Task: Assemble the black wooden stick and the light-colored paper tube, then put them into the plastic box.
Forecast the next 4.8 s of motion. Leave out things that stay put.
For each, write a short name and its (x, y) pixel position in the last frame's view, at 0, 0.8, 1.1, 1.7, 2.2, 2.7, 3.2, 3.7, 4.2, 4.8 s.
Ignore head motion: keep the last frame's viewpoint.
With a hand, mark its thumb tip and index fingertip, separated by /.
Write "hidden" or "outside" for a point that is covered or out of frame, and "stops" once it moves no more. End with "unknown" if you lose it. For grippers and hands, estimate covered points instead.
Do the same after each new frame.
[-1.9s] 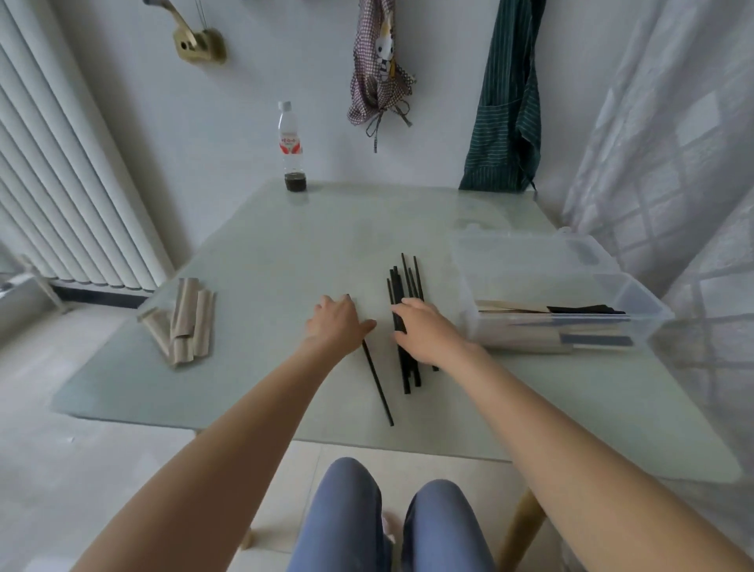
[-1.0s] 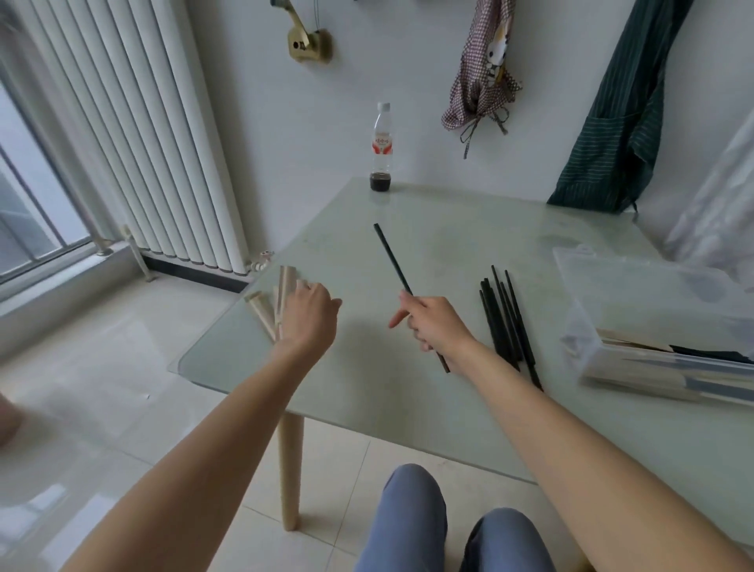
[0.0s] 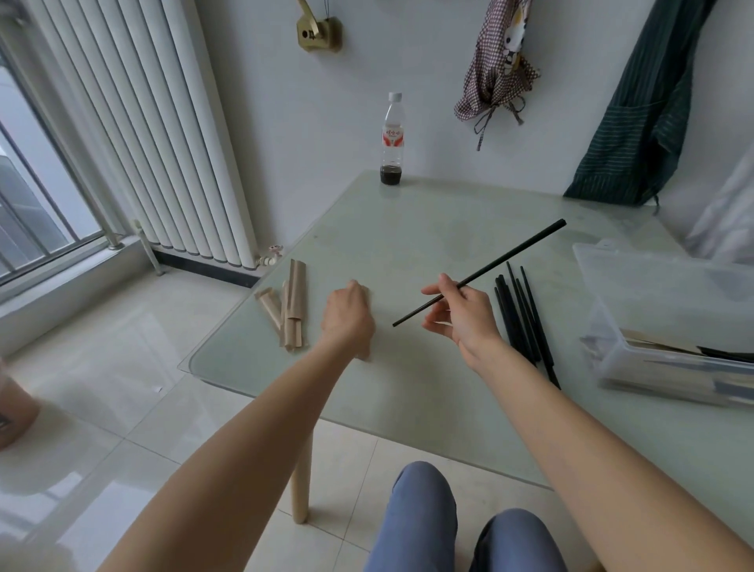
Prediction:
black wooden stick: (474, 276) (544, 254) (534, 256) (490, 261) (444, 272) (441, 299) (424, 288) (421, 287) (399, 275) (407, 280)
light brown paper tube: (364, 321) (384, 284) (379, 271) (380, 277) (386, 282) (399, 317) (392, 308) (389, 307) (357, 294) (364, 290)
black wooden stick: hidden hidden hidden hidden hidden hidden hidden (519, 338) (496, 302) (506, 280)
left hand: (356, 315)/(357, 307) (388, 281)/(380, 277) (381, 275)/(373, 269) (405, 274)/(390, 278) (414, 273)/(398, 275) (429, 291)/(436, 316) (427, 293)/(413, 313) (424, 290)/(408, 313) (366, 278)/(382, 276) (376, 277)/(390, 281)
right hand: (440, 276)/(422, 292) (506, 240)/(482, 263) (493, 244)/(470, 267) (477, 246)/(475, 262) (487, 256)/(485, 266) (484, 271)/(475, 280) (507, 326)/(526, 317) (523, 324)/(513, 320) (465, 286)/(464, 296) (476, 274)/(474, 275)

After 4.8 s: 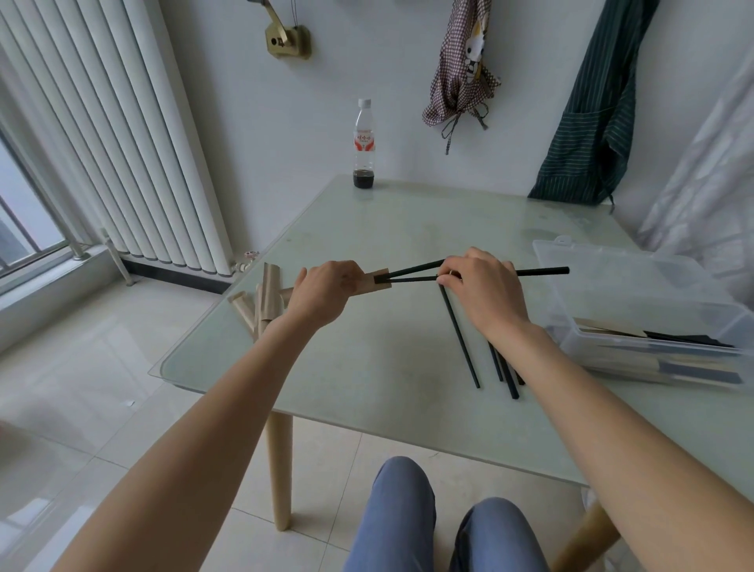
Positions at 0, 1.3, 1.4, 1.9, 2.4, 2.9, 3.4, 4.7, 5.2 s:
black wooden stick: (377, 278) (391, 282) (398, 281) (408, 274) (438, 275) (598, 280) (676, 328) hidden hidden
light brown paper tube: (336, 289) (346, 293) (354, 295) (362, 290) (390, 287) (545, 283) (628, 324) hidden hidden
black wooden stick: (469, 275) (428, 284) (420, 284) (421, 277) (440, 280) (598, 284) (676, 333) hidden hidden
black wooden stick: (459, 334) (459, 334) (459, 334) (459, 334) (459, 334) (459, 334) (459, 334) (445, 327) (393, 278)
left hand: (347, 276)/(361, 279) (373, 287)/(377, 295) (386, 286)/(386, 295) (391, 281)/(396, 289) (424, 279)/(422, 288) (580, 278)/(579, 299) (677, 325)/(653, 329) (437, 335)/(426, 336) (283, 299)/(262, 288)
right hand: (441, 270)/(440, 271) (451, 288)/(456, 283) (440, 286)/(445, 280) (432, 272)/(437, 275) (464, 262)/(472, 265) (663, 295)/(643, 266) (709, 332)/(683, 326) (441, 322)/(448, 329) (392, 283)/(391, 279)

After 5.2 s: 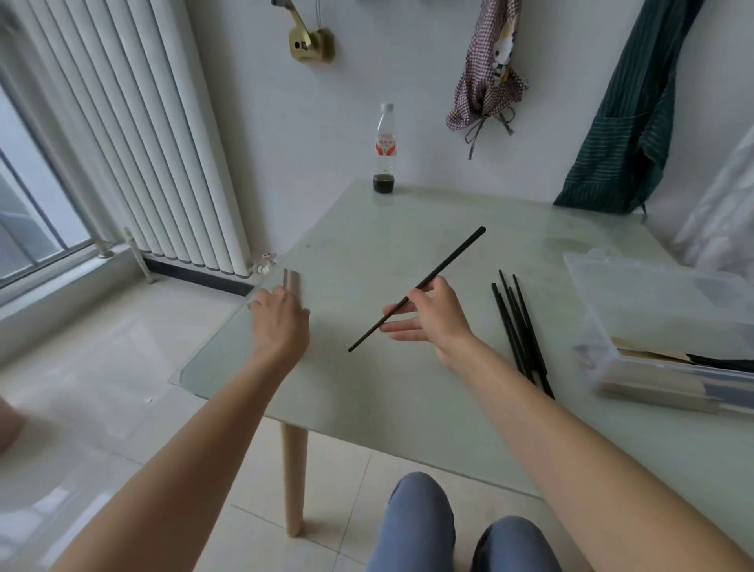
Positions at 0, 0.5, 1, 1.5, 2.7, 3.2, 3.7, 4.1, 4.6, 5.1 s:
black wooden stick: (416, 290) (402, 282) (447, 263) (450, 266) (473, 256) (500, 251) (496, 252) (488, 256) (491, 254) (490, 245)
light brown paper tube: (290, 297) (313, 292) (389, 275) (393, 274) (366, 301) (360, 318) (357, 330) stops
left hand: (302, 308)/(281, 296) (305, 302)/(298, 305) (354, 285)/(349, 288) (368, 278)/(363, 281) (392, 285)/(394, 281) (385, 292)/(386, 298) (392, 291)/(398, 300) (389, 300)/(390, 312) (390, 299)/(399, 308) (392, 303)/(399, 312)
right hand: (415, 296)/(414, 291) (390, 295)/(397, 285) (434, 275)/(423, 263) (426, 274)/(420, 279) (458, 246)/(431, 269) (488, 236)/(461, 263) (482, 238)/(455, 266) (474, 240)/(450, 269) (477, 239)/(453, 269) (471, 234)/(453, 267)

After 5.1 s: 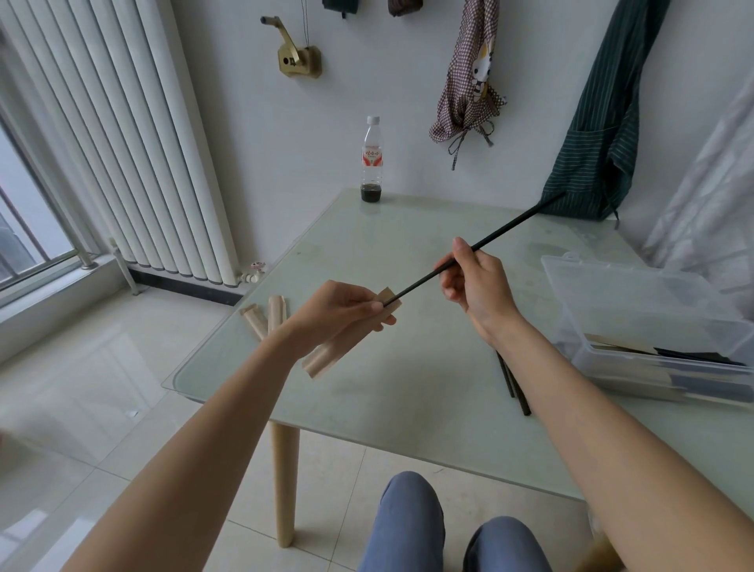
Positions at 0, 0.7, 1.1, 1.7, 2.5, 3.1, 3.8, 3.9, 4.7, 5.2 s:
black wooden stick: (472, 249) (479, 253) (481, 246) (480, 257) (483, 288) (469, 298) (472, 305) (475, 306) (477, 284) (475, 277)
light brown paper tube: (351, 334) (347, 343) (356, 346) (359, 347) (360, 355) (355, 359) (358, 357) (361, 356) (384, 380) (387, 367)
left hand: (382, 304)/(389, 313) (380, 304)/(378, 300) (383, 307)/(376, 304) (386, 314)/(389, 313) (381, 345)/(386, 335) (382, 345)/(386, 347) (387, 336)/(386, 336) (384, 334)/(390, 336) (401, 341)/(403, 325) (412, 333)/(411, 314)
right hand: (455, 238)/(439, 269) (466, 239)/(446, 267) (465, 234)/(443, 265) (465, 248)/(448, 279) (466, 278)/(449, 305) (451, 293)/(437, 317) (458, 298)/(440, 318) (462, 300)/(444, 317) (461, 278)/(451, 304) (449, 274)/(444, 300)

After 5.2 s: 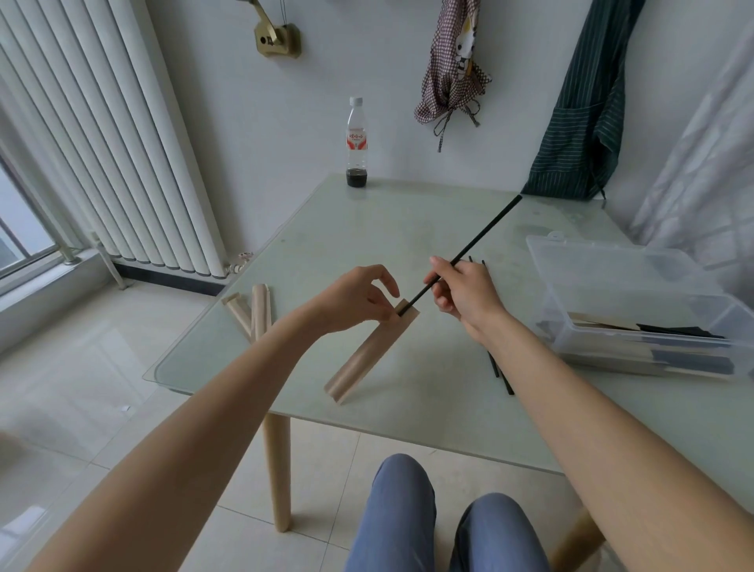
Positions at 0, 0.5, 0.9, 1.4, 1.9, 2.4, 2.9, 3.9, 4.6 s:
black wooden stick: (457, 258) (433, 281) (414, 287) (397, 281) (390, 275) (390, 279) (397, 281) (399, 284) (411, 290)
light brown paper tube: (371, 351) (374, 334) (380, 321) (369, 313) (368, 307) (357, 306) (359, 305) (361, 304) (369, 305)
black wooden stick: hidden hidden hidden (480, 320) (461, 306) (470, 242) (484, 243) (436, 269) (443, 279)
left hand: (395, 317)/(394, 297) (402, 303)/(403, 289) (411, 288)/(417, 289) (395, 281)/(403, 282) (402, 286)/(396, 275) (389, 289)/(389, 272) (397, 295)/(396, 275) (398, 290)/(406, 284) (410, 295)/(414, 291)
right hand: (431, 256)/(427, 282) (433, 262)/(435, 271) (428, 262)/(432, 273) (486, 317)/(489, 310) (465, 298)/(467, 313) (456, 250)/(454, 249) (469, 248)/(474, 241) (465, 244)/(462, 261) (490, 248)/(528, 235)

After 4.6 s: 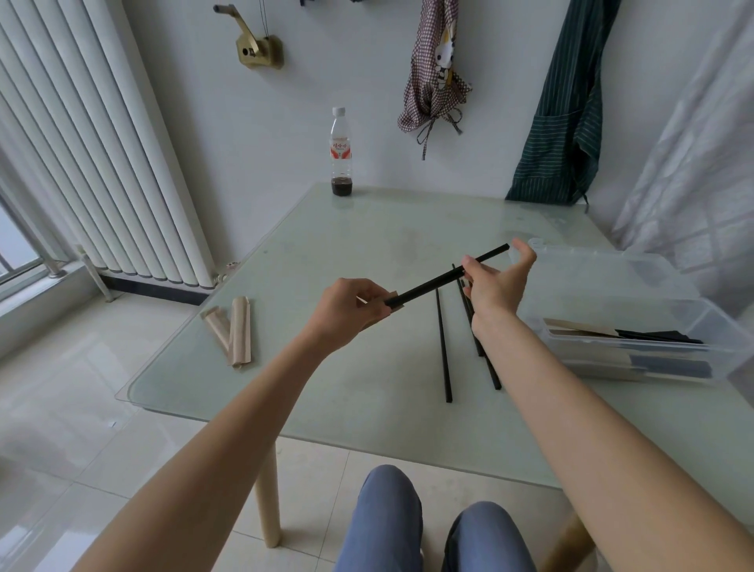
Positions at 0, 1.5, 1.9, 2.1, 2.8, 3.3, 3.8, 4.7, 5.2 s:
black wooden stick: (388, 301) (617, 323) (626, 331) hidden hidden hidden hidden hidden hidden
light brown paper tube: (346, 317) (569, 314) (579, 324) stops
black wooden stick: (422, 289) (622, 328) (630, 334) hidden hidden hidden hidden hidden hidden
black wooden stick: (443, 344) (443, 344) (443, 344) (443, 344) (440, 346) (393, 319) (310, 278) (427, 259) (457, 255)
light brown paper tube: (239, 330) (239, 330) (239, 330) (239, 330) (239, 330) (239, 330) (235, 324) (323, 307) (323, 301)
left hand: (387, 306)/(391, 303) (627, 327)/(624, 316) (615, 319)/(630, 316) (548, 282)/(559, 280) (438, 350)/(425, 345) (377, 308)/(375, 323) (253, 337)/(231, 322) (333, 308)/(313, 315) (314, 298)/(307, 303)
right hand: (466, 257)/(504, 244) (653, 324)/(636, 331) (660, 328)/(648, 339) (635, 308)/(631, 329) (446, 334)/(446, 336) (400, 317)/(400, 318) (310, 284)/(316, 296) (431, 253)/(422, 263) (464, 249)/(451, 257)

